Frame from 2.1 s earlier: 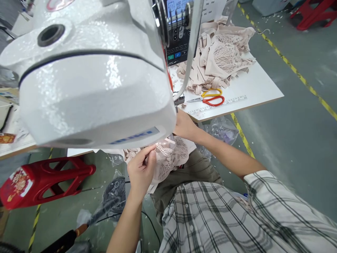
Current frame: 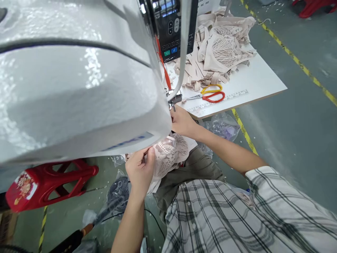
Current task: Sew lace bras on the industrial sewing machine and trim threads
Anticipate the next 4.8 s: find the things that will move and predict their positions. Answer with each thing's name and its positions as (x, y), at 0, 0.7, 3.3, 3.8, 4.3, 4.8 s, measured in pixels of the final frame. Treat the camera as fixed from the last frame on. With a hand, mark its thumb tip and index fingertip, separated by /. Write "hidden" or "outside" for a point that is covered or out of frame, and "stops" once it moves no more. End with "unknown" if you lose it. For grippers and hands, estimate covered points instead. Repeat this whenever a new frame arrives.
pale pink lace bra: (167, 153) (165, 154) hidden (259, 174) (244, 173) (175, 182)

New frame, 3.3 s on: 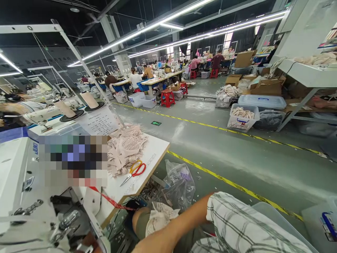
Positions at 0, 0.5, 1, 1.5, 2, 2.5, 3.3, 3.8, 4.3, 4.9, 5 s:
pale pink lace bra: hidden (165, 217) (158, 226) outside outside outside outside outside outside outside outside

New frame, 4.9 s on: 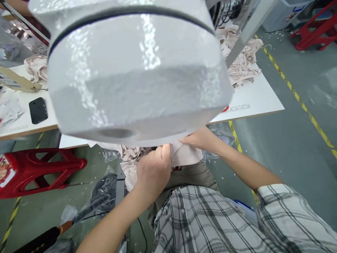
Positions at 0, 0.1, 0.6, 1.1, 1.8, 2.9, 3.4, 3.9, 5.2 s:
pale pink lace bra: (176, 155) (177, 154) (179, 152) (174, 154) (152, 202) (160, 177) (181, 174) (182, 168) (162, 176)
red and yellow handled scissors: (225, 109) (225, 109) (225, 109) (225, 109) (225, 109) (225, 109) (225, 109) (224, 114) (181, 174)
left hand: (165, 149)/(166, 152) (165, 149)/(166, 151) (165, 150)/(168, 147) (162, 151)/(165, 145) (143, 182)/(147, 190) (157, 169)/(162, 172) (174, 173)/(170, 176) (163, 161)/(164, 161) (161, 166)/(162, 171)
right hand: (177, 135)/(173, 136) (178, 134)/(172, 135) (178, 133)/(169, 131) (175, 135)/(167, 131) (155, 205)/(159, 198) (160, 168)/(157, 165) unknown

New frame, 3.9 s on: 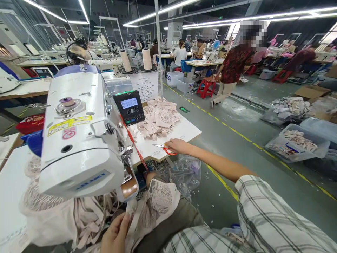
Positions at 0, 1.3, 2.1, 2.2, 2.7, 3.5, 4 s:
pale pink lace bra: (147, 211) (125, 230) (137, 219) (146, 209) (147, 221) (133, 199) (133, 197)
red and yellow handled scissors: (167, 149) (148, 220) (157, 154) (157, 145) stops
left hand: (125, 212)/(130, 213) (122, 218)/(126, 224) (115, 222)/(121, 218) (115, 217)/(123, 211) (140, 211)/(142, 221) (124, 197)/(127, 190) (123, 195)/(126, 190)
right hand: (168, 144)/(166, 142) (148, 229)/(139, 217) (159, 156)/(157, 153) (158, 147)/(157, 146) (145, 225)/(143, 215) (125, 175)/(125, 173) (125, 173)/(124, 172)

